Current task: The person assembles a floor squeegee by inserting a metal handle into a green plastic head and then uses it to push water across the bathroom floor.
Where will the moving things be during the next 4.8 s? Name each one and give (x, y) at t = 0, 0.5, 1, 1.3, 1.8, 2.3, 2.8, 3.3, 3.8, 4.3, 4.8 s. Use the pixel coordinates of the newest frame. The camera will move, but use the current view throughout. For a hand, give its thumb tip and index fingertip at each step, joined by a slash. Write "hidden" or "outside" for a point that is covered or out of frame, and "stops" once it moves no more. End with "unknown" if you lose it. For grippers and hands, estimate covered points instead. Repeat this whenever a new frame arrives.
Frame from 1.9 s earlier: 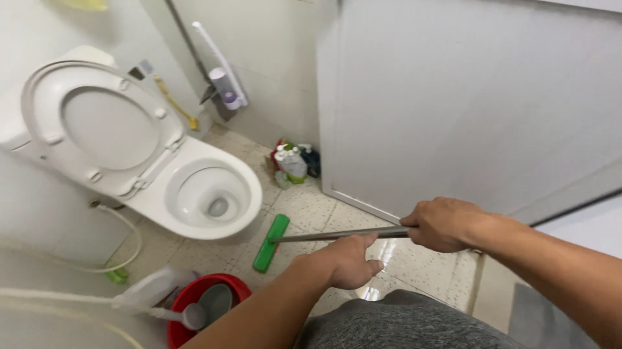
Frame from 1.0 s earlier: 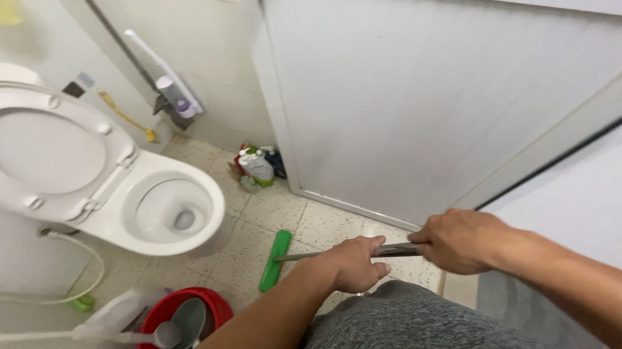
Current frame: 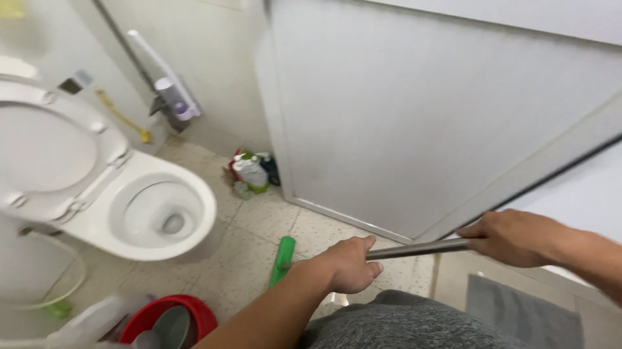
green floor squeegee with metal handle: (377, 254) (402, 263) (261, 249) (254, 246) (414, 250) (398, 268) (252, 233) (367, 243) (412, 256) (295, 243) (266, 231)
left hand: (379, 268)/(368, 239) (403, 269)/(391, 241) (320, 269)/(311, 234) (317, 266)/(313, 232) (421, 259)/(410, 229) (393, 269)/(381, 241) (304, 268)/(304, 241) (371, 258)/(363, 229) (418, 263)/(406, 235) (356, 265)/(347, 233) (314, 270)/(312, 231)
right hand: (465, 244)/(461, 237) (520, 258)/(514, 256) (331, 237)/(332, 237) (326, 236)/(326, 238) (491, 243)/(484, 238) (457, 276)/(451, 266) (314, 235)/(314, 233) (436, 241)/(428, 236) (543, 260)/(534, 257) (371, 249)/(385, 260) (328, 229)/(335, 232)

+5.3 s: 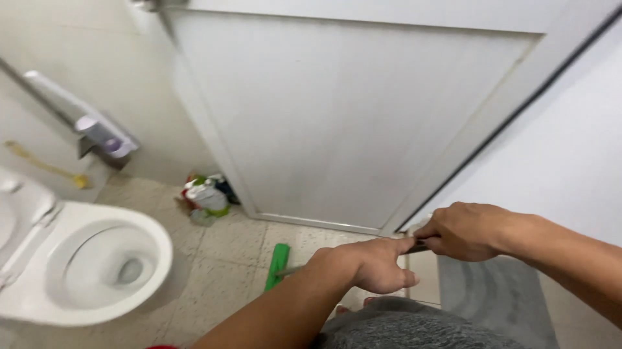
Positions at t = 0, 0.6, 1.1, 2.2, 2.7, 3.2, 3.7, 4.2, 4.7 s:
green floor squeegee with metal handle: (292, 271) (276, 276) (192, 285) (246, 271) (254, 295) (264, 292) (251, 267) (350, 288) (260, 273)
left hand: (411, 281)/(408, 238) (373, 289)/(373, 266) (249, 315)/(246, 277) (309, 296)/(299, 266) (319, 315)/(318, 281) (335, 321)/(343, 290) (305, 303)/(305, 274) (338, 300)/(334, 271) (316, 298)/(317, 274)
right hand: (429, 243)/(418, 247) (385, 257)/(376, 256) (257, 270)/(258, 272) (312, 264)/(313, 267) (370, 296)/(367, 285) (363, 326)/(368, 321) (317, 270)/(323, 274) (412, 290)/(410, 281) (340, 274)/(342, 280)

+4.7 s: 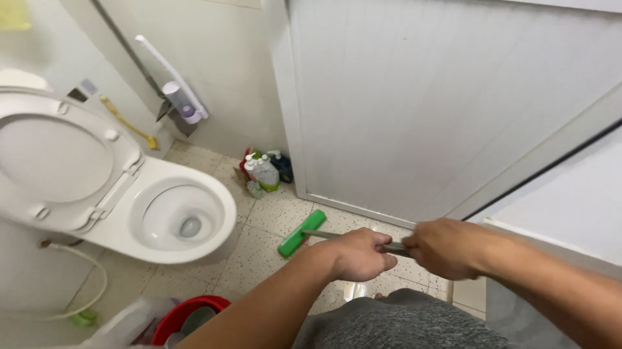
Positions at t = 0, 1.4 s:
green floor squeegee with metal handle: (332, 236) (373, 248)
left hand: (393, 264)/(387, 245) (379, 265)/(370, 245)
right hand: (412, 248)/(408, 255) (426, 230)/(423, 240)

